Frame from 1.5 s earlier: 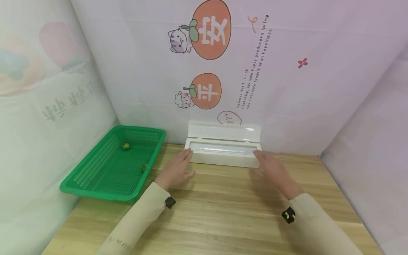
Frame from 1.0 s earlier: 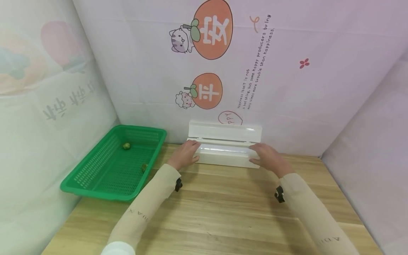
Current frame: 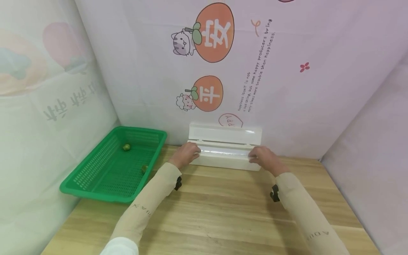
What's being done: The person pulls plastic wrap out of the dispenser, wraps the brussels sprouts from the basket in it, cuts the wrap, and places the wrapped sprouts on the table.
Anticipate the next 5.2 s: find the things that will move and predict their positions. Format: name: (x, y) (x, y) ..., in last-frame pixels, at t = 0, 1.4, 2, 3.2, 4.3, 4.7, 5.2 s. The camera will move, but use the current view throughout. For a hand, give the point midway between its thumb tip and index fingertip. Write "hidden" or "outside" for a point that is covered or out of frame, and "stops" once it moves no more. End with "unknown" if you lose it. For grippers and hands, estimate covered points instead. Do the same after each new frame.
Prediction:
clear plastic wrap sheet: (224, 152) (225, 149) (224, 148) (226, 148) (227, 152) (227, 168) (224, 186)
left hand: (203, 156) (203, 147) (202, 144) (200, 142) (195, 150) (192, 179) (195, 206)
right hand: (254, 160) (256, 150) (257, 148) (264, 147) (271, 158) (272, 187) (264, 217)

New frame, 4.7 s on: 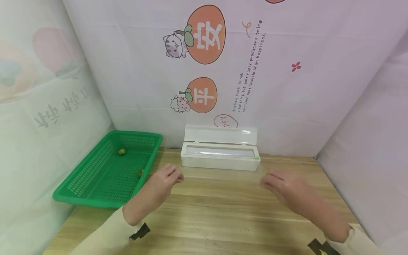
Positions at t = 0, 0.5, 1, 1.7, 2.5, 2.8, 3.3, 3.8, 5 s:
clear plastic wrap sheet: (221, 169) (220, 187) (219, 188) stops
left hand: (187, 181) (191, 208) (192, 212) (193, 204) (191, 204) (191, 204) (190, 193) (164, 159) (146, 170)
right hand: (267, 186) (260, 216) (259, 216) (254, 220) (255, 214) stops

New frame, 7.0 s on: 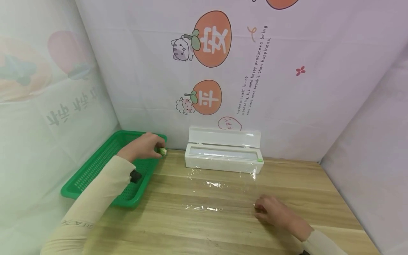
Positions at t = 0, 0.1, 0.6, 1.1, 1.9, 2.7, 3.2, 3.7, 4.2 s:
brussels sprout: (163, 152) (169, 152) (197, 162) (214, 179) (221, 192) stops
left hand: (167, 155) (173, 156) (201, 167) (217, 182) (226, 197) (210, 192) (192, 208) (191, 211) (191, 206)

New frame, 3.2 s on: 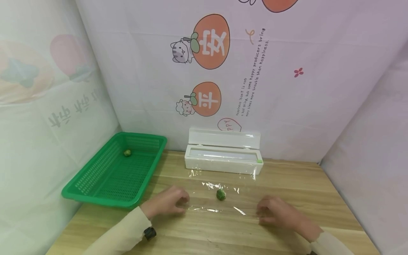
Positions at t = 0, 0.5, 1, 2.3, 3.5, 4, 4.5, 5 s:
clear plastic wrap sheet: (223, 193) (222, 193) (222, 190) (223, 185) (223, 185) (223, 183) (223, 180) (223, 178)
left hand: (191, 209) (191, 212) (191, 207) (194, 187) (206, 188) (221, 196) (223, 196) (222, 193)
right hand: (262, 217) (261, 218) (262, 213) (257, 193) (248, 192) (229, 195) stops

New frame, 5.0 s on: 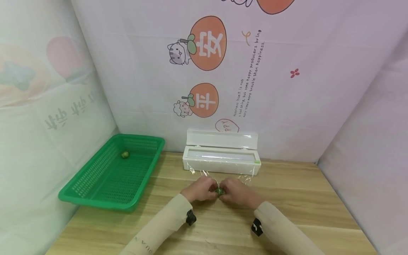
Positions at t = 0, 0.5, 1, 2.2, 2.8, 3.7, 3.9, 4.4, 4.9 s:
brussels sprout: (220, 191) (220, 190) (220, 188) (220, 183) (220, 181) (219, 179) stops
left hand: (221, 194) (222, 192) (222, 190) (223, 185) (223, 183) (224, 178) stops
right hand: (224, 196) (223, 194) (225, 191) (223, 187) (226, 182) (222, 178) (223, 178) (227, 176) (250, 167)

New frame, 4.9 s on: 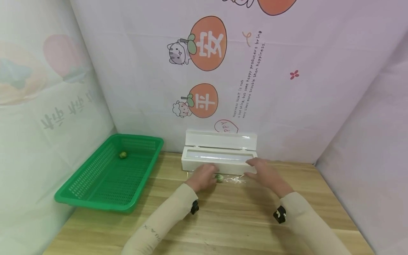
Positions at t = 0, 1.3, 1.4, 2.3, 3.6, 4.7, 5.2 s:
clear plastic wrap sheet: (223, 178) (210, 172) stops
green slide cutter tab: (257, 163) (257, 163) (257, 163) (258, 164) (255, 164) (197, 159) (184, 157)
left hand: (221, 177) (249, 163) (250, 164) (263, 164) (260, 163) (201, 161) (187, 157)

